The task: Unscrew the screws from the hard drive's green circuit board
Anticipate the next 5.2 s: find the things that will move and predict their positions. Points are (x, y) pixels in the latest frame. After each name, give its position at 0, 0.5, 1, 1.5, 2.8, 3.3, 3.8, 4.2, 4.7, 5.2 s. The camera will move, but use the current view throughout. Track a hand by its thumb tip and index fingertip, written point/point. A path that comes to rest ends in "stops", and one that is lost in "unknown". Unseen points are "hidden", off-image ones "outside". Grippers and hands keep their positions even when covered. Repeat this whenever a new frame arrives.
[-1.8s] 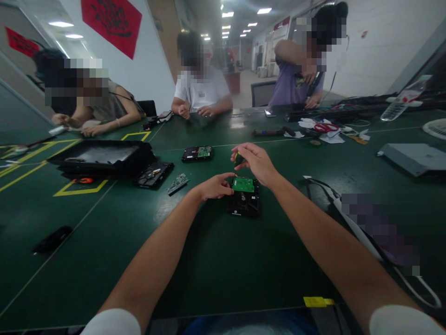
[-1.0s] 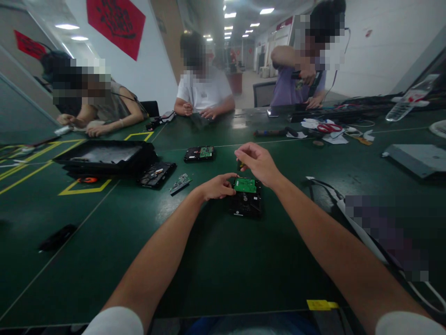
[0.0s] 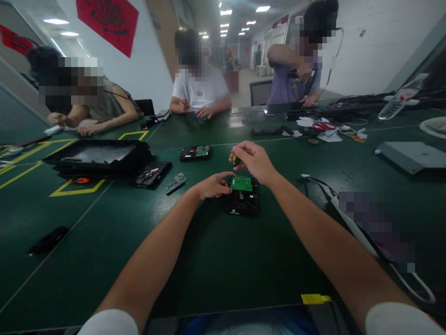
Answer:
yellow and black screwdriver: (235, 161) (237, 159) (239, 159) (239, 160) (223, 173) (197, 183) (216, 163) (256, 156) (259, 163) (247, 164)
right hand: (233, 148)/(234, 154) (235, 146)/(232, 153) (238, 146)/(232, 152) (236, 147)/(233, 153) (220, 178)/(208, 174) (194, 198)/(185, 198) (218, 170)/(208, 163) (250, 162)/(256, 143) (252, 170)/(261, 151) (242, 171)/(248, 153)

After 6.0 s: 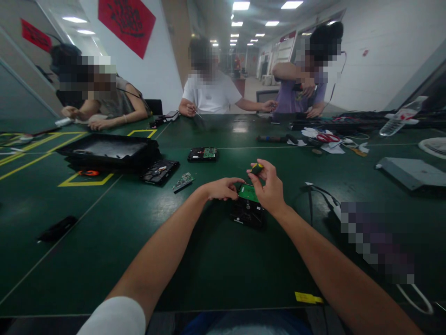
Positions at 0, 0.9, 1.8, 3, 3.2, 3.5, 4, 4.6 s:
left hand: (236, 199)/(246, 183) (245, 198)/(246, 184) stops

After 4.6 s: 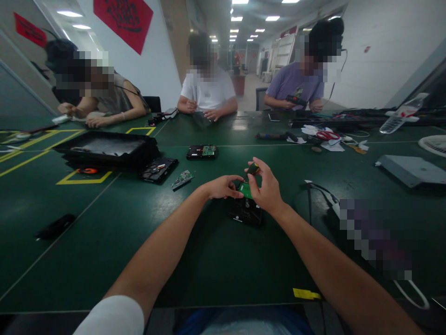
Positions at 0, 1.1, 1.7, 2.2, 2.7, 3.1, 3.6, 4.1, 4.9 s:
yellow and black screwdriver: (252, 171) (248, 171) (250, 170) (250, 172) (251, 169) (252, 170) (251, 169) (251, 165) (244, 164)
right hand: (251, 177)/(254, 158) (248, 176)/(248, 157) (249, 176)/(251, 156) (248, 177)/(250, 156) (250, 178)/(253, 157) (250, 177)/(253, 155) (251, 175)/(253, 152) (250, 169)/(246, 149) (248, 156)/(239, 153)

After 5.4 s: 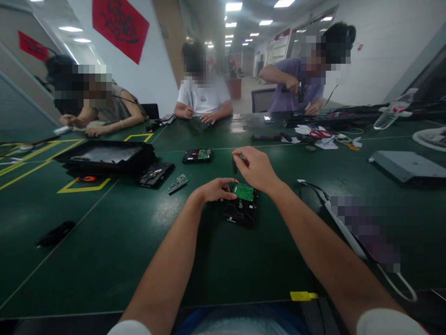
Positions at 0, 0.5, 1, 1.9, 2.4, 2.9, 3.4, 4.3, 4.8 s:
right hand: (236, 158)/(233, 157) (237, 158)/(234, 157) (237, 155)/(237, 158) (232, 158)/(232, 163) (232, 158)/(232, 164) (235, 155)/(233, 163) (229, 163)/(235, 167) (233, 161)/(229, 163) (232, 161)/(234, 163)

